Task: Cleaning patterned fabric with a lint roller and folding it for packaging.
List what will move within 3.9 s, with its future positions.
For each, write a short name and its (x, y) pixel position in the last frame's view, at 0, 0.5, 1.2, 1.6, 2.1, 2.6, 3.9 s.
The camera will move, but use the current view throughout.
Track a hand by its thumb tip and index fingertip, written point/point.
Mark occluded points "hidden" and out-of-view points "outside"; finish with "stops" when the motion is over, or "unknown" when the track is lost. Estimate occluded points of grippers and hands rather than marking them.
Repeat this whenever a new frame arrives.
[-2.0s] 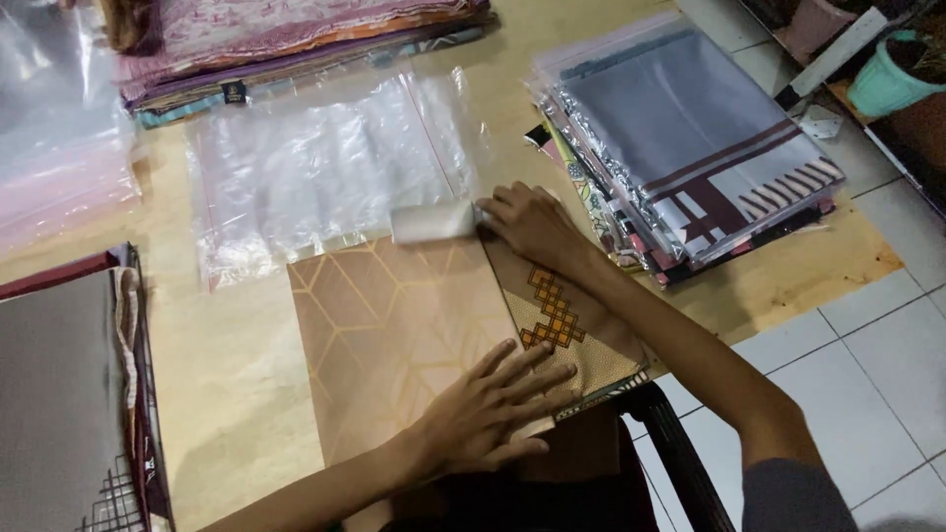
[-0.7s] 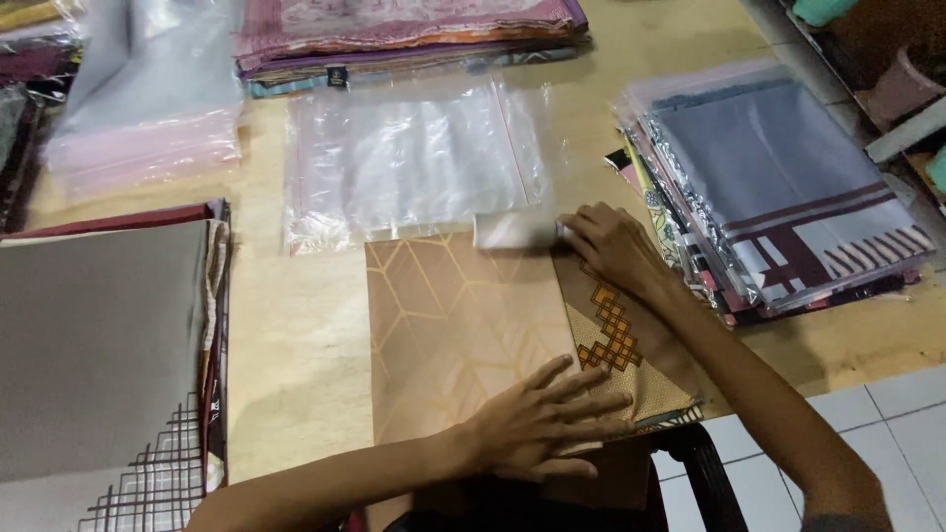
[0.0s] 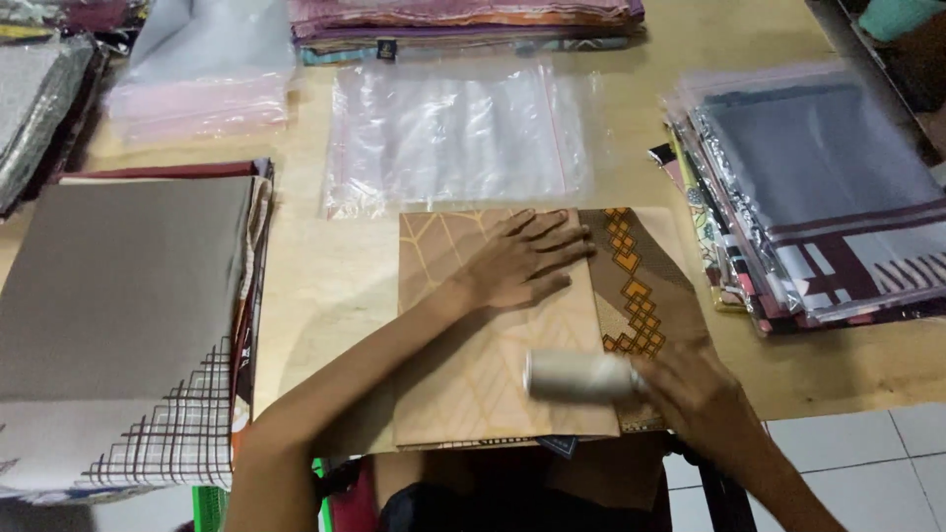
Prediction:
white lint roller: (591, 377) (606, 366) (582, 271) (529, 232) (421, 216) (444, 385) (601, 408)
left hand: (572, 283)/(598, 248) (575, 283)/(600, 247) (563, 453)/(597, 394) (548, 461)/(577, 399) (512, 433)/(535, 386) (425, 266)/(443, 260) (583, 397)/(590, 311)
right hand: (645, 388)/(636, 358) (656, 380)/(646, 355) (630, 286)/(621, 268) (579, 257)/(582, 248) (461, 231)/(460, 216) (492, 389)/(481, 363) (614, 483)/(591, 474)

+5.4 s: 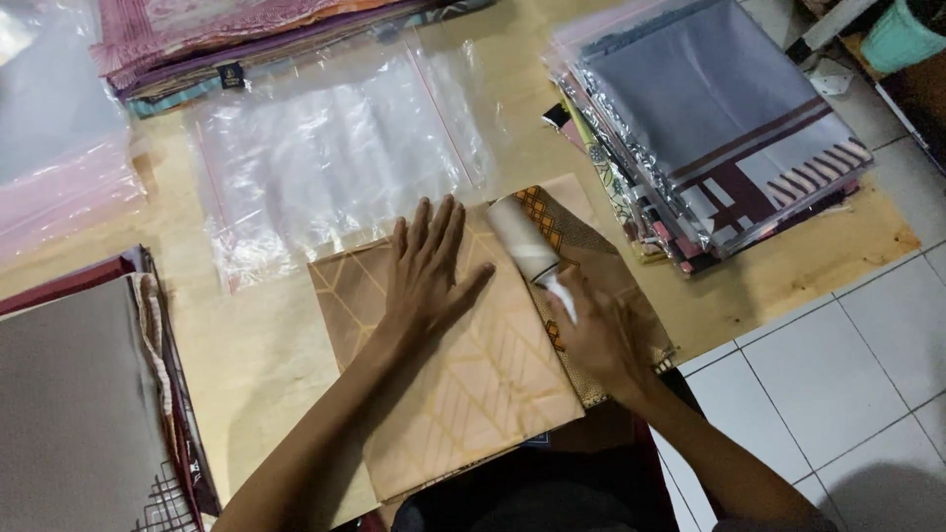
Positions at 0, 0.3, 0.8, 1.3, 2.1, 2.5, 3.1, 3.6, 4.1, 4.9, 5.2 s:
white lint roller: (528, 245) (616, 222) (633, 281) (616, 332) (653, 331) (679, 325) (613, 257) (578, 188) (494, 248) (538, 325) (582, 389)
left hand: (495, 271)/(463, 207) (495, 271)/(462, 208) (491, 268)/(460, 205) (491, 270)/(460, 204) (490, 273)/(460, 207) (490, 271)/(459, 205) (505, 277)/(494, 211) (499, 282)/(480, 219) (581, 427)/(602, 367) (486, 254)/(499, 215) (488, 255)/(496, 212)
right hand: (554, 298)/(559, 288) (626, 288)/(642, 276) (642, 345)/(661, 334) (633, 402)/(650, 393) (662, 389)/(675, 397) (682, 379)/(686, 389) (616, 323)/(639, 301) (588, 243)/(607, 217) (542, 237)/(526, 224) (587, 320)/(569, 297) (646, 371)/(611, 355)

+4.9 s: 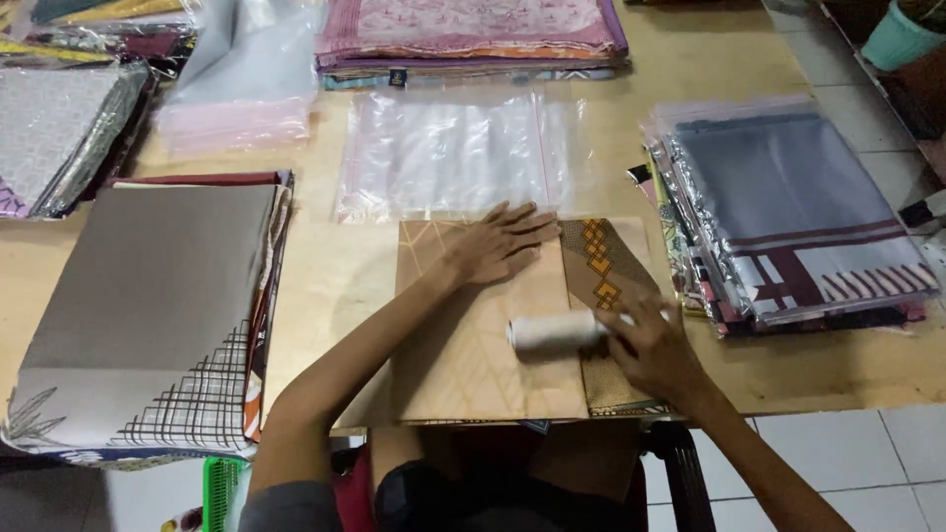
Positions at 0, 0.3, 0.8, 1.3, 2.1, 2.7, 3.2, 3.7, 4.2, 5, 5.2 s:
white lint roller: (563, 331) (586, 408) (605, 308) (671, 316) (677, 347) (641, 237) (609, 236) (596, 240) (570, 311) (695, 369) (612, 389)
left hand: (538, 253)/(560, 228) (540, 255)/(558, 226) (541, 308)/(553, 251) (547, 313)/(552, 261) (539, 306)/(552, 254) (521, 281)/(517, 227) (519, 281)/(513, 228) (518, 279)/(516, 224) (525, 299)/(537, 248) stops
right hand: (610, 342)/(599, 315) (653, 413)/(622, 381) (629, 381)/(634, 349) (659, 384)/(650, 377) (677, 423)/(665, 411) (633, 292)/(625, 285) (606, 293)/(597, 285) (596, 292)/(592, 281) (579, 369)/(567, 360) (676, 433)/(661, 421) (613, 463)/(601, 449)

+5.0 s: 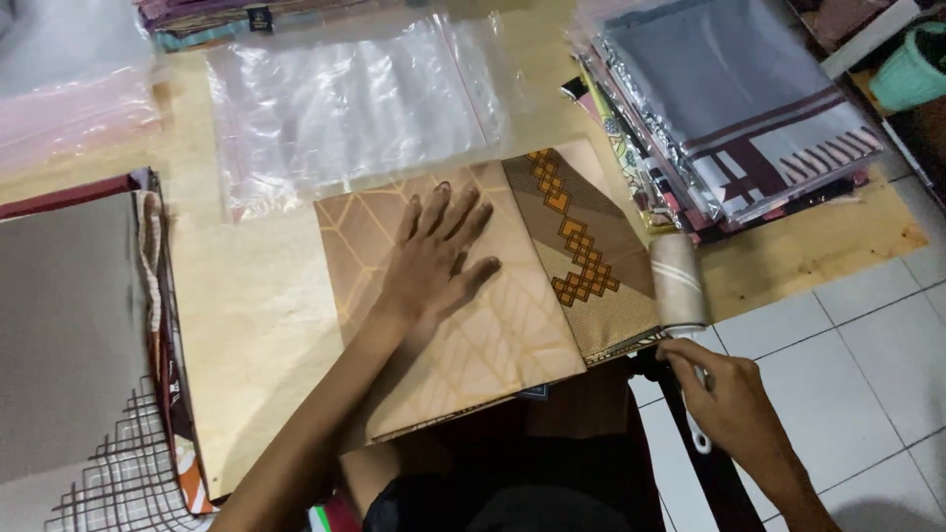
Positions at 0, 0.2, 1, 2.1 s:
white lint roller: (678, 291) (601, 334) (496, 220) (482, 121)
left hand: (497, 261)/(490, 203) (496, 262)/(489, 203) (580, 405)/(595, 333) (455, 253)/(455, 196)
right hand: (674, 361)/(655, 353) (619, 409)/(604, 398) (534, 211)/(535, 201) (541, 197)/(519, 177)

